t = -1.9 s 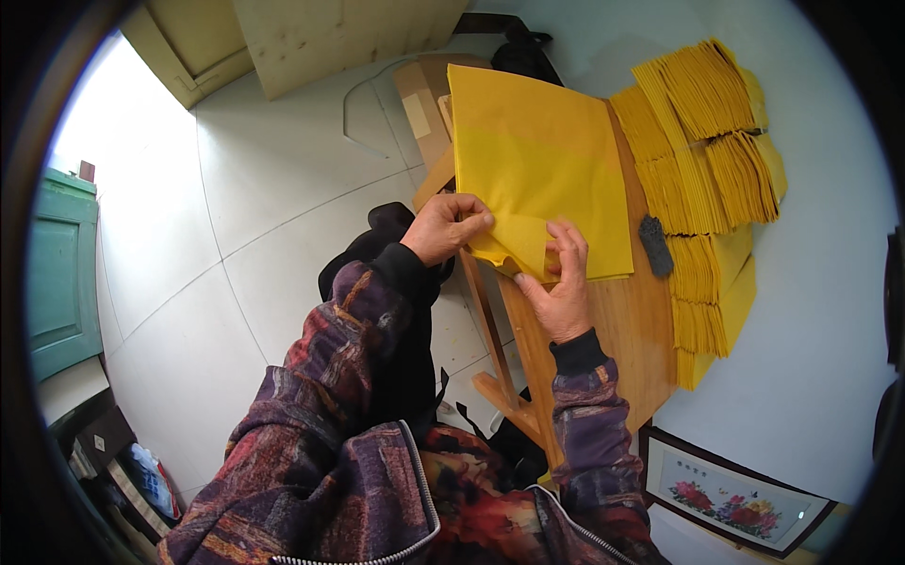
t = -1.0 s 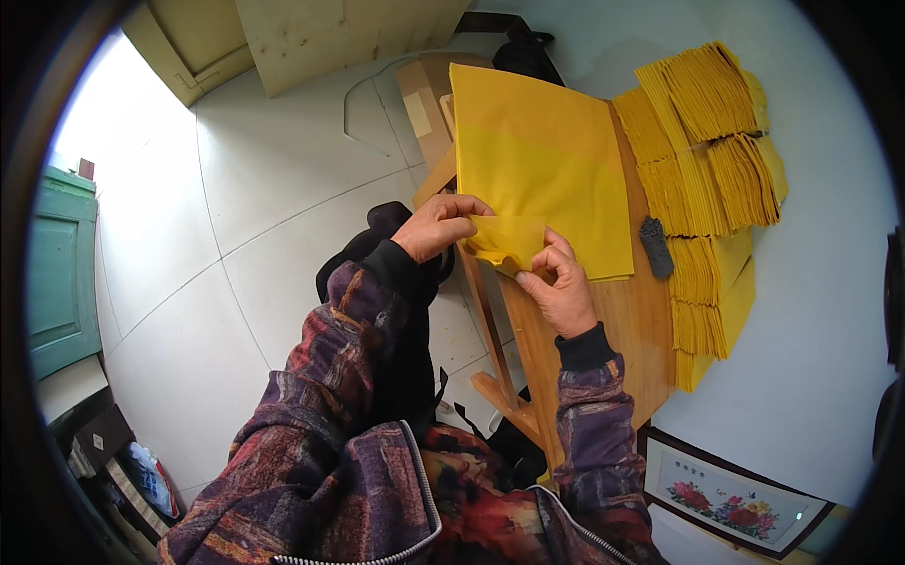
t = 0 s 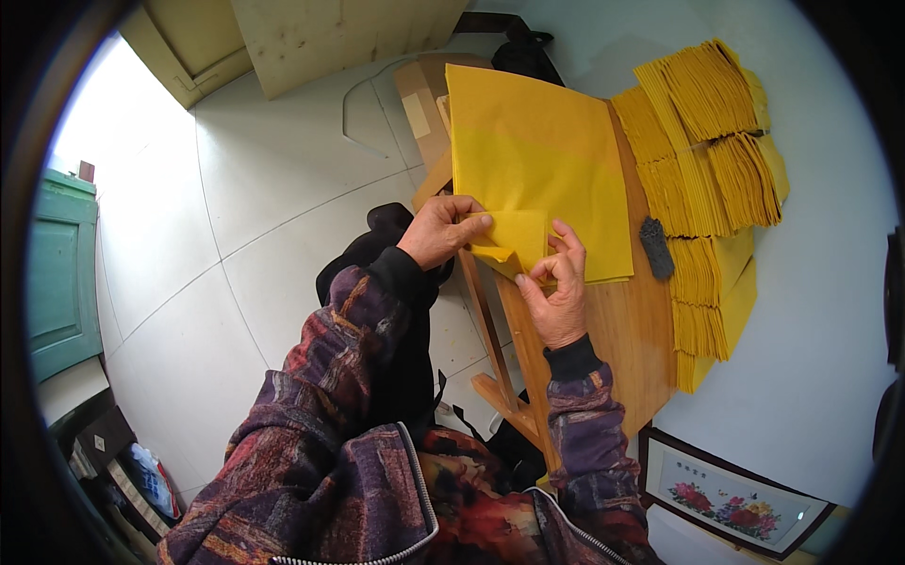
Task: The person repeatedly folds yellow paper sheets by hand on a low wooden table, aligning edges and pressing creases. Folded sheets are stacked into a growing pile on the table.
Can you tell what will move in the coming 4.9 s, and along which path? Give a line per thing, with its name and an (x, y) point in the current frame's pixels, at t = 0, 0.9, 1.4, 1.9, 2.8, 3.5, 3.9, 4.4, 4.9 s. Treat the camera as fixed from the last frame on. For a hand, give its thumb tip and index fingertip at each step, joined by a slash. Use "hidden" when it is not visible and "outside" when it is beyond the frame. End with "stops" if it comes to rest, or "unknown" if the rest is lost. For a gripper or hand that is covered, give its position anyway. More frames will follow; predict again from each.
left hand: (490, 220)/(486, 230) (473, 232)/(490, 225) (491, 220)/(487, 228) (484, 216)/(487, 227) (479, 221)/(475, 226) (489, 221)/(487, 232) (474, 225)/(485, 228) (491, 222)/(486, 232) (475, 218)/(484, 225)
right hand: (520, 278)/(538, 270) (519, 274)/(531, 273) (522, 277)/(542, 251) (515, 281)/(523, 276) (642, 258)/(651, 252) (514, 285)/(514, 274) (513, 280)/(525, 275) (517, 278)/(536, 247) (508, 279)/(518, 272)

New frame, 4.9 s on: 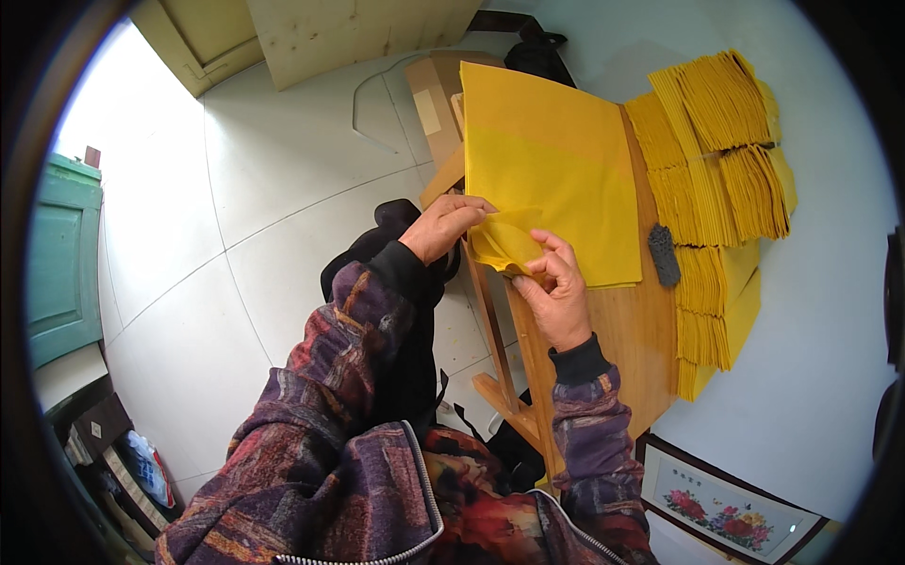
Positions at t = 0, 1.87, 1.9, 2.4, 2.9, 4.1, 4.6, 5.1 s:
right hand: (517, 280)/(527, 274) (525, 278)/(543, 252) (525, 278)/(541, 255) (517, 274)/(523, 270) (651, 268)/(662, 261) (515, 284)/(526, 278) (526, 282)/(541, 255) (520, 287)/(529, 274)

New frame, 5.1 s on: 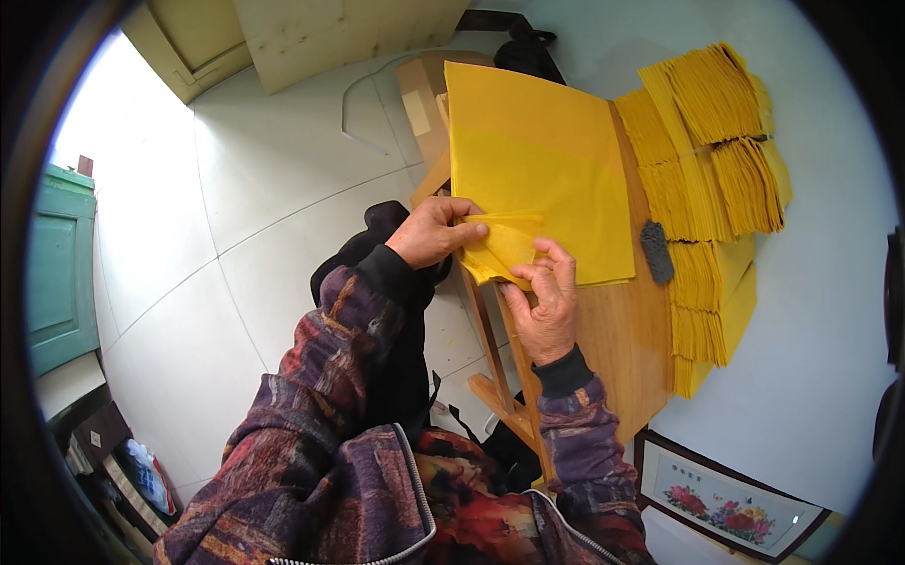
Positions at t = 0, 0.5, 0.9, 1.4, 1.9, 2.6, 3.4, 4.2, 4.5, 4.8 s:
left hand: (487, 229)/(488, 233) (485, 228)/(487, 233) (471, 231)/(486, 229) (485, 228)/(488, 231) (463, 228)/(482, 226) (485, 228)/(489, 230) (469, 240)/(489, 230) (488, 224)/(489, 232) stops

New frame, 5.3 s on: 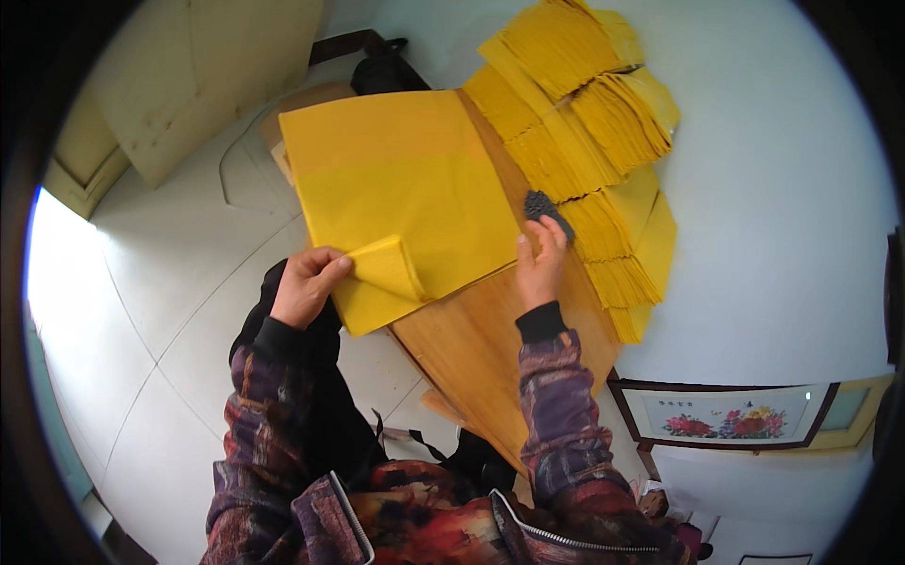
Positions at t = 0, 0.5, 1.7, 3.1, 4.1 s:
left hand: (346, 261)/(350, 272) (350, 259)/(354, 270) (343, 273)/(364, 264) (346, 283)/(364, 263) (355, 272)/(367, 266)
right hand: (519, 236)/(526, 227) (542, 234)/(544, 228) (399, 310)/(407, 300) (396, 304)/(398, 300) (394, 315)/(402, 309)

